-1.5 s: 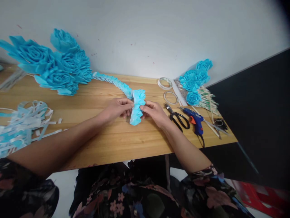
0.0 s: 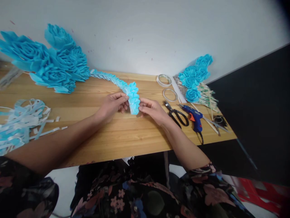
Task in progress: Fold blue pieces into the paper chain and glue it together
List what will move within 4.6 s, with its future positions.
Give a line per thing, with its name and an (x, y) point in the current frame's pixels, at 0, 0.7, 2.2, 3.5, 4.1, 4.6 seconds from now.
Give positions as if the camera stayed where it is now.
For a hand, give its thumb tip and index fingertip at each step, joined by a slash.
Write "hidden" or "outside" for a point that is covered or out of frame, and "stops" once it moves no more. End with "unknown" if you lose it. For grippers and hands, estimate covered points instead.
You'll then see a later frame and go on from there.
blue hot glue gun: (195, 114) (195, 114) (195, 114) (219, 117) (207, 130) (223, 130)
left hand: (131, 97)/(128, 102) (133, 102)/(129, 109) (131, 115)/(128, 121) (126, 130)/(125, 129) (134, 132)/(128, 131) (134, 131)/(131, 134)
right hand: (137, 108)/(136, 108) (148, 94)/(142, 96) (149, 99)/(148, 106) (209, 129)/(207, 126) (204, 138)/(196, 132) (215, 136)/(212, 133)

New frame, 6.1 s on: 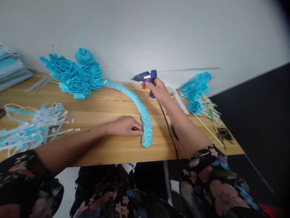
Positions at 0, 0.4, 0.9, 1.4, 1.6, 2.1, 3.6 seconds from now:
blue folded paper chain: (135, 99) (135, 99) (136, 100) (137, 105) stops
blue hot glue gun: (148, 78) (131, 64) (130, 78) (129, 79) (129, 74) (169, 47) (217, 3)
left hand: (142, 135)/(137, 137) (143, 134)/(137, 137) (146, 139)/(142, 142) (139, 199)/(119, 180) (165, 172)/(156, 185) (179, 177)/(177, 148) (177, 189)/(177, 194)
right hand: (145, 80)/(144, 79) (128, 68)/(127, 68) (127, 79)/(126, 81) (127, 79)/(126, 81) (129, 75)/(127, 77) (182, 35)/(166, 25) outside/(210, 13)

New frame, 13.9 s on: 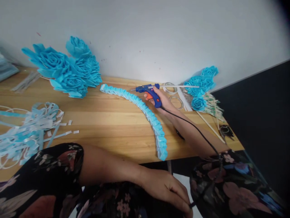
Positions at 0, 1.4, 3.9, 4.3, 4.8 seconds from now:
blue hot glue gun: (150, 91) (137, 87) stops
left hand: (188, 217)/outside (190, 207)/(191, 213) (141, 118)/(140, 115) (150, 142)/(141, 141) (135, 109)/(130, 114)
right hand: (153, 83)/(147, 92) (139, 83)/(134, 91) (142, 80)/(135, 90) (141, 81)/(135, 90) (139, 83)/(134, 91)

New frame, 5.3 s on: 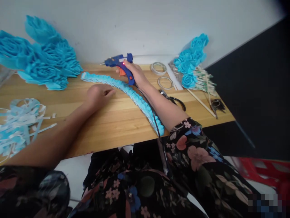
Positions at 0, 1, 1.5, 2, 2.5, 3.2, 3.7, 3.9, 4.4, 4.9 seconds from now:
blue folded paper chain: (130, 93) (129, 86) (120, 77) (121, 76) (120, 75) (120, 75) (119, 75) stops
blue hot glue gun: (121, 62) (137, 32) (178, 81) (171, 114) (169, 115) (169, 114) (168, 114) (167, 114) (169, 112) (177, 110)
left hand: (116, 91)/(112, 97) (145, 117)/(145, 118) (136, 105)/(136, 107) (137, 108)/(140, 109) (138, 109)/(139, 111) (137, 109)/(140, 110) (136, 108)/(141, 110) (138, 110)/(141, 110) (139, 106)/(132, 114) (137, 105)/(129, 112)
right hand: (124, 56)/(119, 71) (143, 19)/(131, 37) (188, 77)/(171, 81) (172, 116)/(164, 117) (169, 117)/(162, 119) (168, 117)/(161, 120) (167, 117)/(161, 120) (168, 117)/(161, 119) (171, 114)/(163, 116) (181, 111)/(170, 115)

